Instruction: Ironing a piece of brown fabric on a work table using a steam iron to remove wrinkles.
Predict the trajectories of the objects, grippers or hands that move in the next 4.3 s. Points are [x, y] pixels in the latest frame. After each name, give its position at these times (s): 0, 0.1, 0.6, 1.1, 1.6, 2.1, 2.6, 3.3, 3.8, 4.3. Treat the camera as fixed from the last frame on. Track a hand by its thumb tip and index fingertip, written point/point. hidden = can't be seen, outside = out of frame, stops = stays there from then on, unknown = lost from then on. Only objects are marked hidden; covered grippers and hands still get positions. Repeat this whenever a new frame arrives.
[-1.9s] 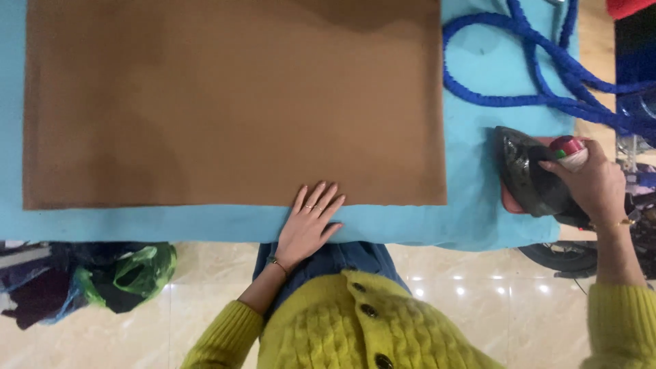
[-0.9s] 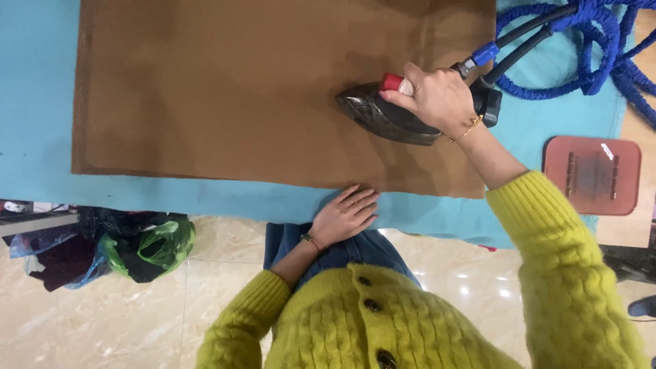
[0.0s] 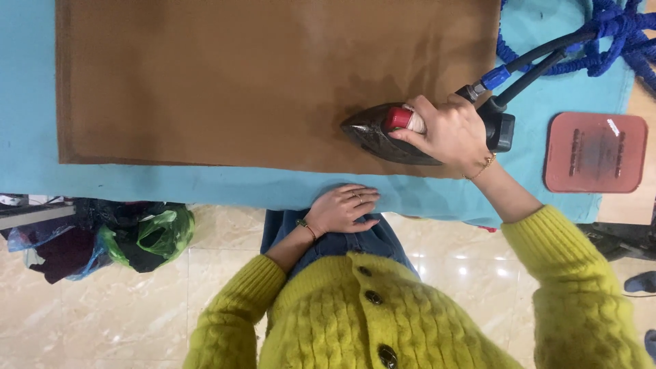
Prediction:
black steam iron with red handle: [418, 132] [418, 133] [441, 153] [431, 121] [412, 110] [413, 136] [408, 138] [312, 98] [328, 125] [320, 150]
left hand: [381, 224]/[372, 207] [381, 223]/[371, 208] [380, 222]/[371, 207] [380, 221]/[372, 206] [379, 219]/[374, 202] [377, 221]/[371, 205] [366, 216]/[368, 203] [356, 206]/[370, 200] [357, 214]/[359, 211] [313, 218]/[313, 209]
right hand: [393, 135]/[412, 110] [391, 139]/[411, 109] [419, 158]/[442, 140] [404, 115]/[437, 96] [377, 103]/[405, 80] [381, 147]/[403, 120] [381, 145]/[397, 116] [268, 90]/[301, 73] [297, 132]/[319, 106] [296, 159]/[310, 128]

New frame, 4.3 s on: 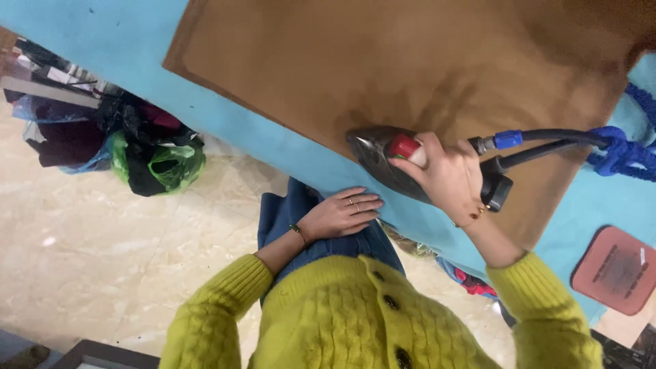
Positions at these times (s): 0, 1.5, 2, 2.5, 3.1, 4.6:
black steam iron with red handle: [420, 167] [426, 177] [446, 137] [461, 134] [452, 180] [446, 173]
left hand: [371, 222]/[376, 214] [371, 221]/[374, 212] [380, 214]/[390, 182] [377, 213]/[386, 180] [378, 213]/[387, 183] [442, 66]/[456, 31]
right hand: [393, 165]/[421, 144] [404, 174]/[429, 162] [425, 125]/[454, 108] [441, 113]/[477, 110] [436, 166]/[465, 153] [597, 99]/[615, 81]

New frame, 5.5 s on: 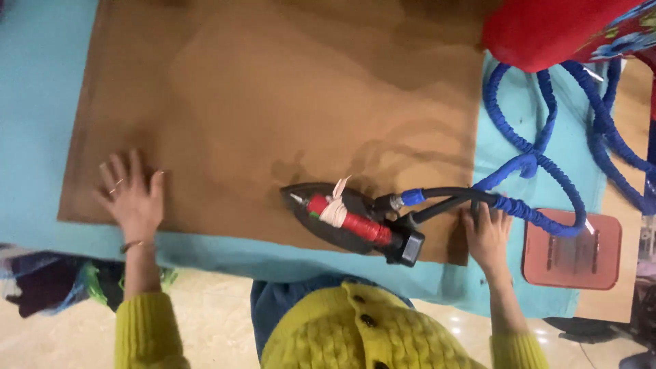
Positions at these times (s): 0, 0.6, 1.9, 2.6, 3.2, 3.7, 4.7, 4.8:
black steam iron with red handle: [348, 219] [353, 221] [243, 152] [247, 151] [261, 202] [189, 171] [194, 165] [194, 165]
left hand: [160, 172]/[134, 153] [283, 254]/[272, 226] [279, 261]/[270, 235] [280, 257]/[272, 234] [255, 259]/[255, 249] [229, 263]/[229, 251] [213, 278]/[215, 261] [214, 278]/[215, 261]
right hand: [464, 215]/[478, 200] [327, 227]/[341, 195] [193, 139]/[221, 118] [196, 136]/[227, 126] [216, 200]/[238, 181] [130, 165]/[161, 146] [243, 170]/[256, 157] [285, 178]/[285, 175]

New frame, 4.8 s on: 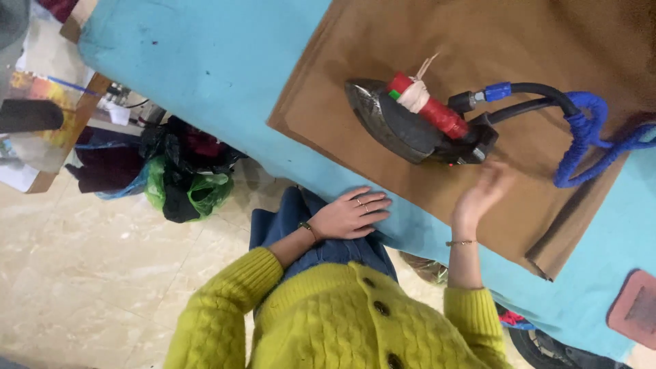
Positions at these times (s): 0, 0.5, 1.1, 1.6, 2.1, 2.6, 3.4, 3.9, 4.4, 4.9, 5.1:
black steam iron with red handle: [414, 122] [414, 122] [414, 122] [414, 122] [409, 118] [526, 137] [584, 181] [452, 159] [403, 143] [402, 143] [405, 150]
left hand: [377, 228]/[389, 214] [377, 225]/[390, 213] [376, 224]/[390, 213] [375, 226]/[387, 214] [376, 226]/[390, 211] [368, 230]/[386, 216] [373, 224]/[388, 210] [374, 227]/[389, 215] [344, 203]/[346, 195] [236, 67]/[214, 44] [239, 66]/[214, 38]
right hand: [489, 165]/[489, 163] [451, 160]/[449, 147] [453, 165]/[452, 159] [482, 167]/[478, 173] [399, 106]/[410, 90] [608, 150]/[582, 151] [644, 209]/[611, 217] [451, 151]/[470, 176] [378, 128]/[406, 116] [377, 138]/[396, 103] [384, 146]/[401, 121]

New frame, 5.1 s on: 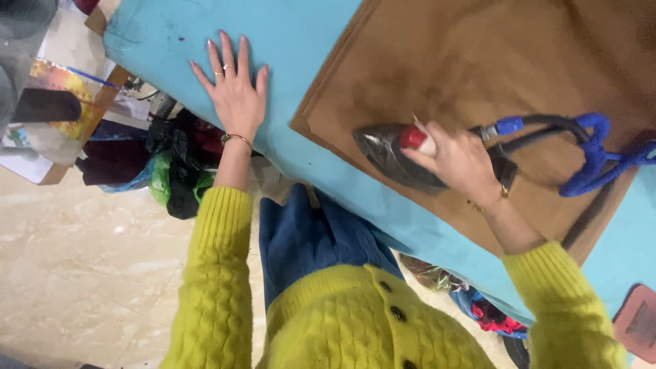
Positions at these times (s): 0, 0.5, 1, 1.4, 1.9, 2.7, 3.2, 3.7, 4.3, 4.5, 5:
black steam iron with red handle: [425, 156] [396, 151] [379, 140] [381, 141] [385, 143] [396, 121] [383, 104] [380, 105] [381, 103] [386, 105] [414, 153]
left hand: [266, 65]/[243, 36] [281, 73]/[260, 36] [297, 97]/[298, 87] [292, 97]/[298, 95] [292, 97]/[297, 96] [310, 110]/[298, 100] [305, 106]/[298, 100] [306, 105]/[299, 100] [304, 104]/[299, 99] [305, 104]/[299, 99] [308, 108]/[304, 93]
right hand: [407, 152]/[425, 128] [369, 144]/[400, 128] [353, 133]/[380, 118] [359, 134]/[382, 115] [359, 133]/[383, 122] [368, 105]/[398, 94] [356, 82]/[390, 68] [354, 81]/[390, 66] [355, 79]/[389, 66] [360, 79]/[393, 72] [397, 138]/[429, 129]

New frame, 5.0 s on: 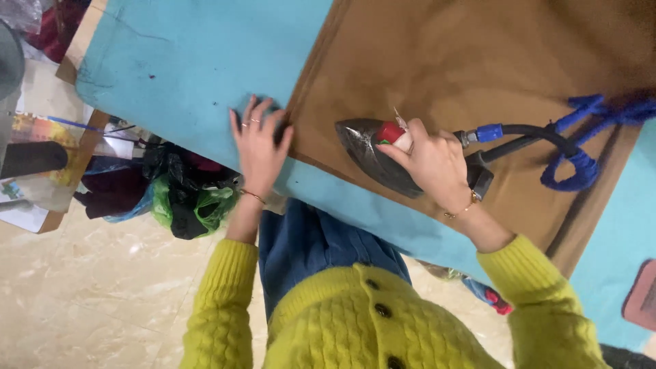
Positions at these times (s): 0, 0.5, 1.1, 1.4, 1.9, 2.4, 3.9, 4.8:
black steam iron with red handle: [404, 158] [385, 71] [386, 70] [402, 101] [413, 101] [412, 14] [437, 108] [433, 58]
left hand: [291, 128]/[284, 114] [365, 150]/[343, 116] [365, 152]/[345, 117] [357, 168]/[351, 132] [362, 150]/[351, 127] [369, 143]/[369, 104] [444, 64]/[461, 48] [350, 33]/outside
right hand: [382, 149]/[413, 136] [354, 40]/[386, 28] [355, 45]/[391, 32] [373, 82]/[402, 84] [389, 89]/[420, 80] outside [407, 106]/[434, 91] [409, 42]/[437, 31]

